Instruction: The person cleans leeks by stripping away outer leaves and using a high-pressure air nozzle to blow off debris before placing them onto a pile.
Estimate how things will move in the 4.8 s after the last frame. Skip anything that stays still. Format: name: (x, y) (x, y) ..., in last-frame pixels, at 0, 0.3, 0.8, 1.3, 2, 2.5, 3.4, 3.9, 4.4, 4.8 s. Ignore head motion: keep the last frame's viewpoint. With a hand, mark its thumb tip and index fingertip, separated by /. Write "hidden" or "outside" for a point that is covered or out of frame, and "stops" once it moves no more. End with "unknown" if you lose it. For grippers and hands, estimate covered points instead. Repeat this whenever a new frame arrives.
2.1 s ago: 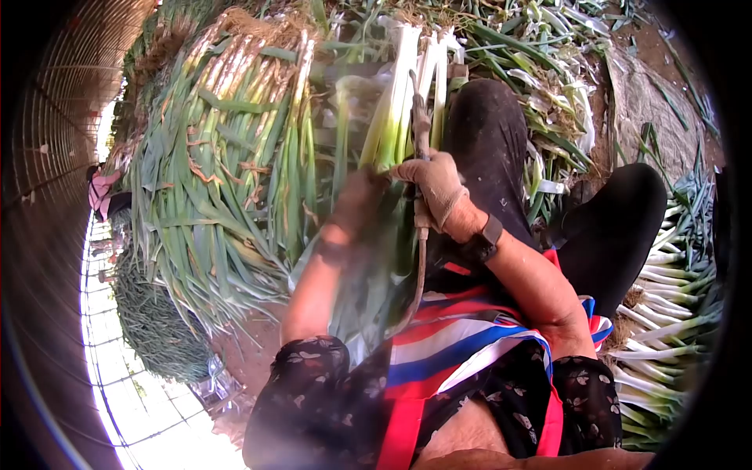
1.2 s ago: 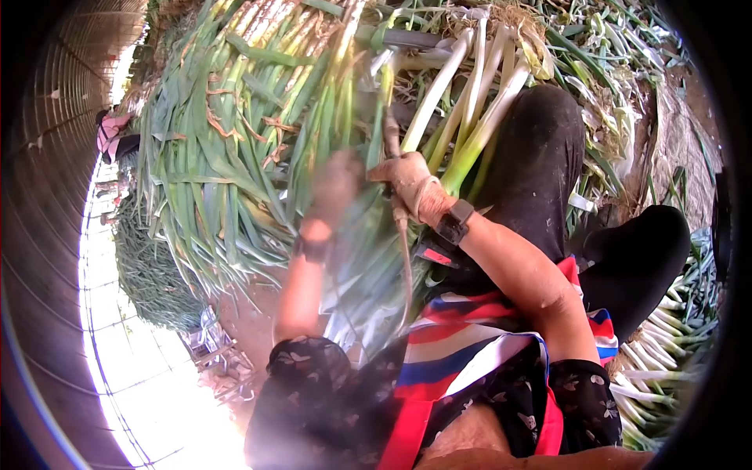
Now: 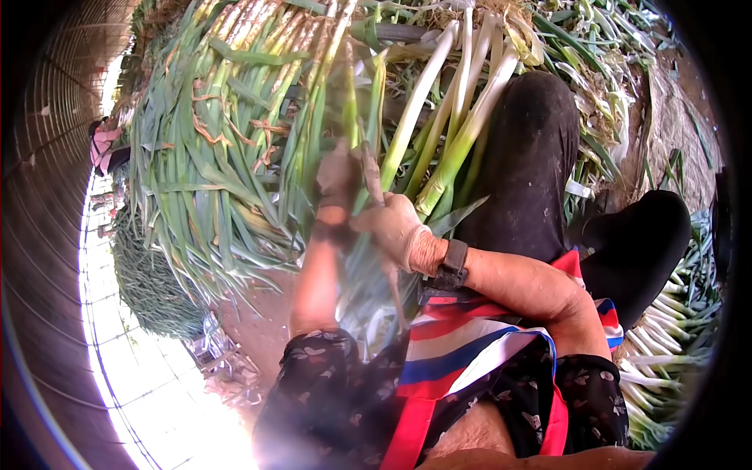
air nozzle with hose: (374, 184) (371, 181) (365, 167) (364, 155) (366, 149) (362, 150) (386, 150) (451, 147) (396, 150) (374, 152)
thin leek: (350, 123) (352, 129) (350, 141) (332, 144) (343, 143) (338, 155) (352, 155) (419, 123) (416, 115) (416, 115)
left hand: (352, 146)/(353, 153) (359, 159)/(349, 166) (359, 186)/(347, 183) (335, 191)/(330, 190) (346, 161)/(344, 165) (347, 187)/(341, 186) (343, 177)/(345, 182) (445, 106)/(447, 113) (313, 110)/(304, 109) (324, 106)/(303, 104)
right hand: (358, 219)/(364, 216) (353, 211)/(361, 217) (348, 193)/(360, 202) (348, 188)/(363, 194) (353, 178)/(364, 185) (352, 177)/(365, 187) (362, 179)/(369, 188) (410, 168)/(410, 170) (374, 186)/(384, 191) (357, 180)/(371, 192)

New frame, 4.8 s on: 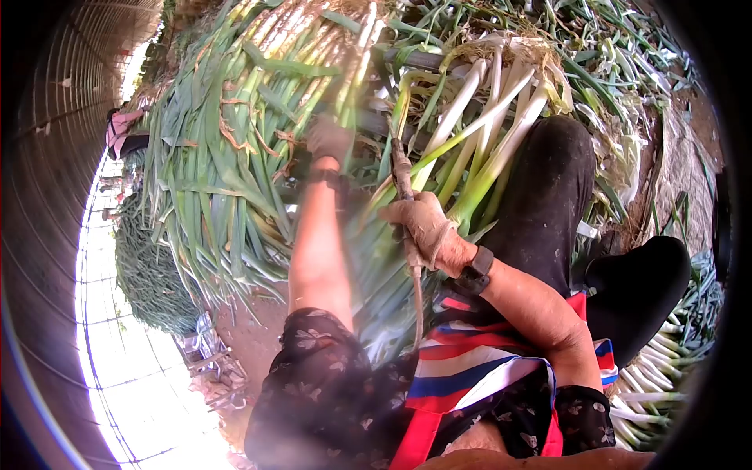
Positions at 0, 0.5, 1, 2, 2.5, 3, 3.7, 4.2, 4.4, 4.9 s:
air nozzle with hose: (403, 182) (402, 186) (400, 204) (401, 165) (393, 159) (376, 152) (420, 170) (445, 165) (427, 169) (408, 182)
long leek: (349, 115) (397, 111) (400, 123) (375, 167) (356, 183) (356, 197) (399, 208) (496, 153) stops
thick leek: (337, 106) (337, 106) (337, 106) (337, 106) (337, 106) (337, 106) (337, 106) (362, 101) (357, 103) (395, 112)
left hand: (351, 127)/(331, 122) (384, 139)/(380, 135) (387, 143)/(379, 142) (356, 221)/(356, 213) (337, 217)/(348, 223) (339, 226)/(347, 220) (362, 224)/(368, 221) (367, 126)/(354, 124) (351, 138)/(342, 134) (391, 141)/(381, 143)
right hand: (383, 207)/(395, 221) (377, 216)/(388, 220) (376, 234)/(380, 236) (390, 207)/(374, 187) (388, 210)/(373, 191) (360, 177)/(376, 186) (397, 197)/(408, 198) (421, 190)/(429, 183) (412, 205)/(416, 205) (388, 216)/(393, 221)

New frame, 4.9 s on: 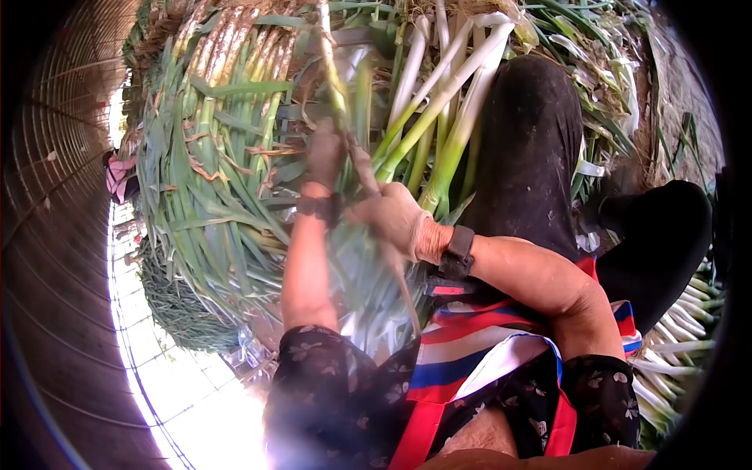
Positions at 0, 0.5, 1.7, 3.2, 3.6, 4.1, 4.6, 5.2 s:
air nozzle with hose: (365, 174) (371, 195) (361, 144) (371, 140) (375, 129) (372, 137) (399, 192) (401, 219)
thick leek: (338, 103) (351, 105) (339, 109) (349, 113) (355, 129) (374, 153) (376, 193) (369, 266)
left hand: (352, 129)/(343, 134) (356, 138)/(342, 120) (361, 163)/(348, 134) (374, 169)/(368, 150) (362, 215)/(360, 195) (383, 276)/(378, 252) (387, 301)/(383, 275) (388, 312)/(382, 292)
right hand: (350, 215)/(361, 216) (354, 239)/(362, 233) (339, 174)/(356, 177) (353, 179)/(372, 182) (354, 166)/(372, 176) (352, 163)/(373, 176) (368, 222)/(384, 233) (388, 248)/(400, 256)

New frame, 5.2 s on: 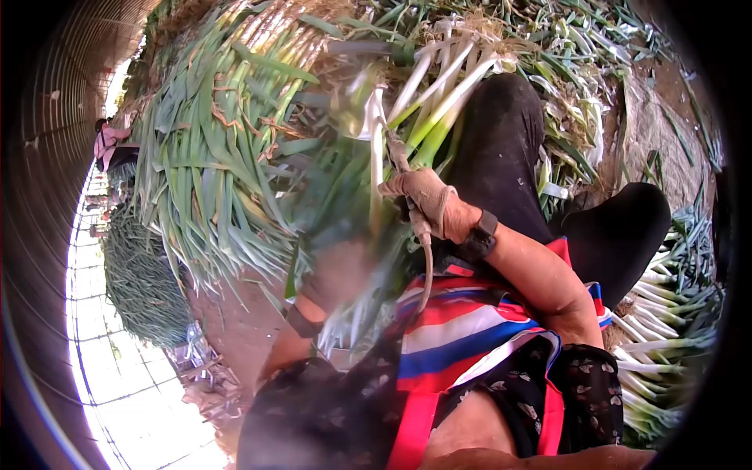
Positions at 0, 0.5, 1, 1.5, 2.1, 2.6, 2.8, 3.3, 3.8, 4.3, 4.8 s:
air nozzle with hose: (399, 159) (440, 165) hidden hidden hidden hidden hidden hidden hidden hidden hidden
thin leek: (405, 113) hidden hidden hidden hidden hidden hidden hidden hidden (428, 127) (441, 154)
long leek: (428, 125) hidden hidden hidden hidden hidden hidden hidden hidden (433, 125) (434, 158)
thick leek: (376, 170) (368, 140) (433, 144) (412, 206) (334, 168) (497, 172) (621, 230) (609, 406) (644, 331) hidden hidden
torn leek leaf: hidden hidden hidden (357, 181) outside hidden hidden hidden hidden hidden hidden
left hand: (369, 261)/(366, 240) (376, 160)/(371, 163) (424, 221)/(424, 202) (368, 284)/(366, 267) (317, 264)/(320, 265) (395, 228)/(401, 213) (451, 165)/(446, 122) (417, 131)/(410, 111) (418, 143)/(410, 133) (405, 157)/(408, 143) (395, 186)/(398, 171)
right hand: (385, 181)/(393, 192) (424, 195)/(434, 208) (575, 135)/(571, 142) (411, 227)/(392, 218) outside (472, 193)/(475, 184) (616, 238)/(625, 234) (636, 417)/(638, 418) (667, 308)/(675, 305) (557, 90)/(576, 46) (580, 34)/(583, 32)

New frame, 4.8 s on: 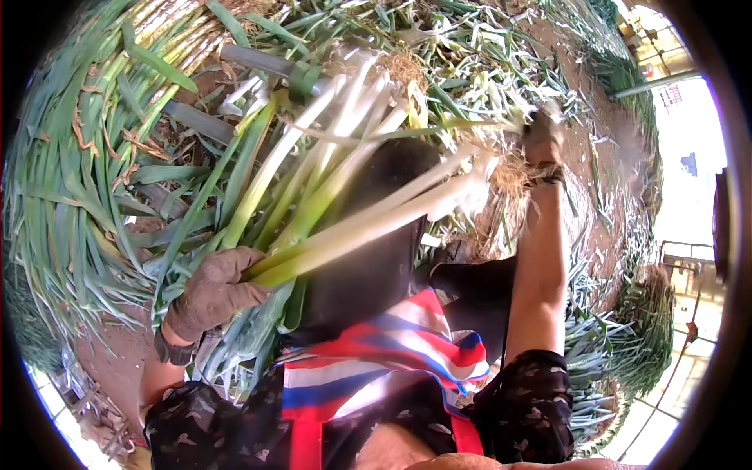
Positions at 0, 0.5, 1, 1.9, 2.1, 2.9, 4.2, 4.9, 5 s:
thin leek: (323, 236) (325, 209) (320, 224) (305, 136) (300, 134) (279, 131) (558, 190) (548, 244) (545, 258)
long leek: (317, 254) (319, 229) (320, 240) (321, 145) (316, 143) (267, 136) hidden hidden hidden
left hand: (270, 294)/(272, 262) (278, 271)/(276, 246) (292, 269)/(283, 246) (310, 169)/(293, 150) (318, 171)/(302, 153) (268, 157)/(260, 145) (411, 258)/(414, 235) (547, 258)/(543, 247) (504, 262)/(502, 252)
right hand: (516, 113)/(520, 111) (451, 158)/(448, 153) (447, 182)/(443, 160) (444, 212)/(454, 188) (416, 214)/(423, 188) (328, 164)/(330, 158) (541, 193)/(541, 187) (526, 233)/(527, 224) (545, 241)/(546, 232)

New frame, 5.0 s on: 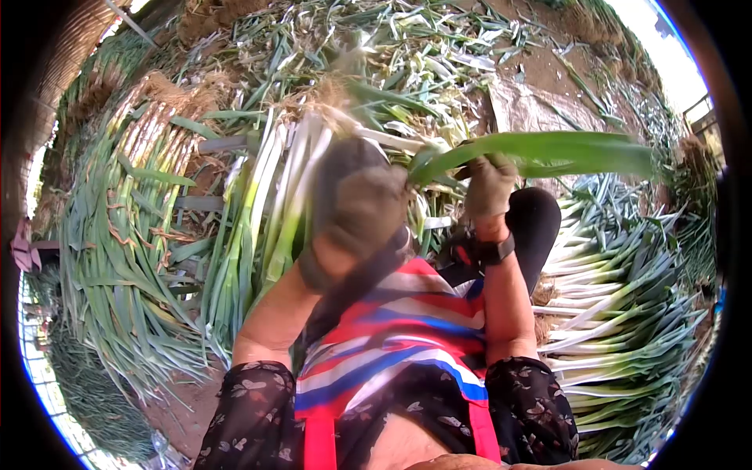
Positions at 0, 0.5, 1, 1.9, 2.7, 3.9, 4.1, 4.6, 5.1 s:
thin leek: (470, 164) (472, 167) (506, 165) (517, 176) (557, 184) (614, 287) (591, 292) (616, 272) (421, 36)
torn leek leaf: hidden hidden hidden (500, 149) (378, 135) hidden hidden hidden hidden
left hand: (416, 189)/(413, 181) (454, 195)/(436, 159) (477, 164)/(475, 155) (494, 154)/(500, 160) (363, 84)/(363, 82) (469, 215)/(456, 190) (466, 230)/(449, 202) (369, 168)/(352, 128) (263, 214)/(250, 204)
right hand: (466, 151)/(462, 143) (466, 159)/(457, 157) (498, 155)/(490, 156) (528, 159)/(507, 146) (569, 165)/(554, 170) (623, 260)/(608, 248) (628, 286)/(618, 266) (667, 332)/(669, 300) (404, 18)/(412, 14)

